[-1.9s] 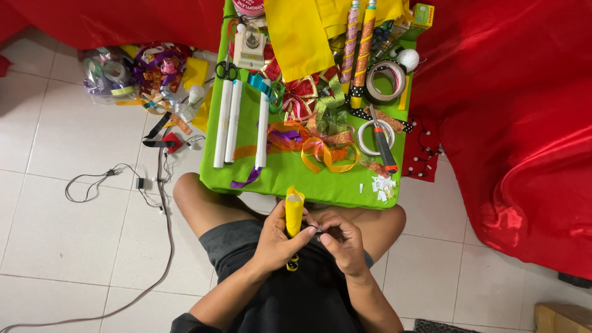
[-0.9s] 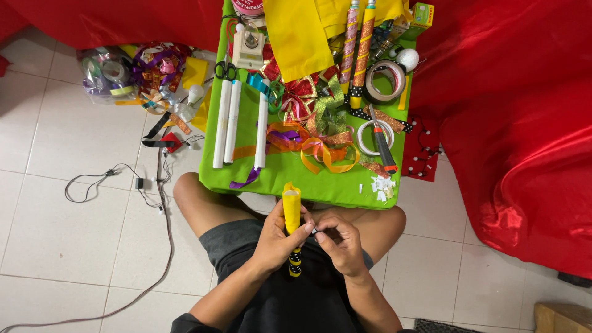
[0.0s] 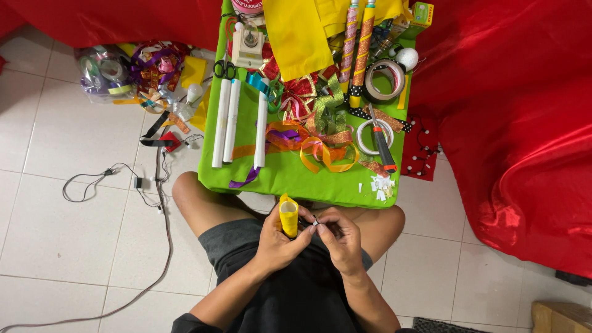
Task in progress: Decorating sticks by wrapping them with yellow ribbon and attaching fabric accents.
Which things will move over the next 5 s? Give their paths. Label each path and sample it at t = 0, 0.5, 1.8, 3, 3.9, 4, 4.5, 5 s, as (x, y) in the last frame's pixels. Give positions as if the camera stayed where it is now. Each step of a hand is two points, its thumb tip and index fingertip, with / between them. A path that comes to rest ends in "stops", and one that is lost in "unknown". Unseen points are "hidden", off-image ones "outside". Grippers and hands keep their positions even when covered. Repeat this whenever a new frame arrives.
yellow wrapped stick: (290, 222) (289, 222) (288, 222) (288, 223) (295, 206) (294, 206) (307, 207) (302, 194)
black polka-dot ribbon: (311, 225) (311, 224) (311, 225) (312, 224) (311, 200) (309, 197) (313, 193) (314, 184)
left hand: (312, 231)/(306, 214) (311, 231)/(304, 215) (311, 231)/(302, 216) (309, 226)/(304, 216) (308, 198)/(308, 194) (299, 188)/(303, 185) (300, 186)/(304, 186) (294, 188)/(298, 185)
right hand: (319, 229)/(318, 226) (316, 230)/(316, 227) (315, 233)/(313, 228) (318, 230)/(317, 227) (320, 202)/(318, 202) (322, 198)/(320, 199) (325, 190)/(323, 192) (325, 182)/(322, 179)

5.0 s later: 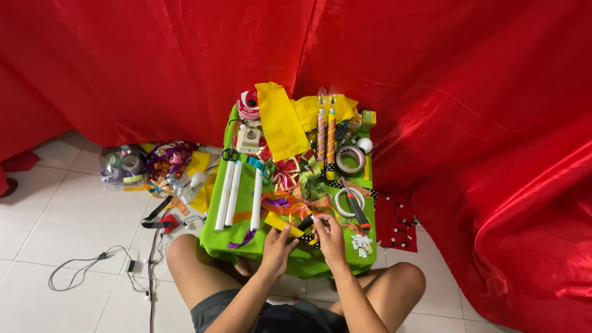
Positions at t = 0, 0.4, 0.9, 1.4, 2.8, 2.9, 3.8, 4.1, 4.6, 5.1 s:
yellow wrapped stick: (292, 230) (295, 222) (304, 212) stops
black polka-dot ribbon: (306, 224) (308, 214) (309, 210) (317, 215) stops
left hand: (287, 227)/(292, 224) (287, 224)/(291, 220) (291, 224)/(292, 218) (316, 212)/(316, 199) stops
right hand: (316, 221)/(314, 219) (318, 211)/(316, 210) (314, 207)/(313, 205) (322, 208)/(320, 208) stops

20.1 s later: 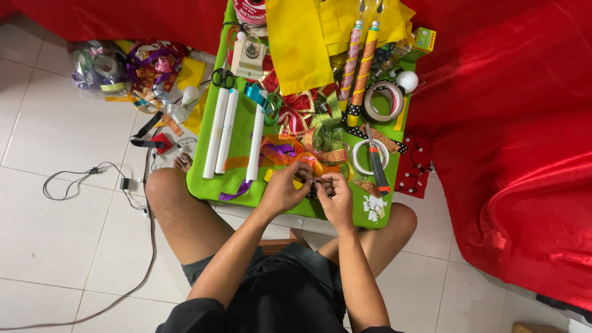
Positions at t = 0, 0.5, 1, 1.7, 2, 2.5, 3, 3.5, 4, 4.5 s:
left hand: (311, 184)/(311, 173) (312, 186)/(313, 172) (311, 184)/(311, 173) (309, 186)/(310, 166) (308, 186)/(309, 163) (307, 186)/(308, 158) stops

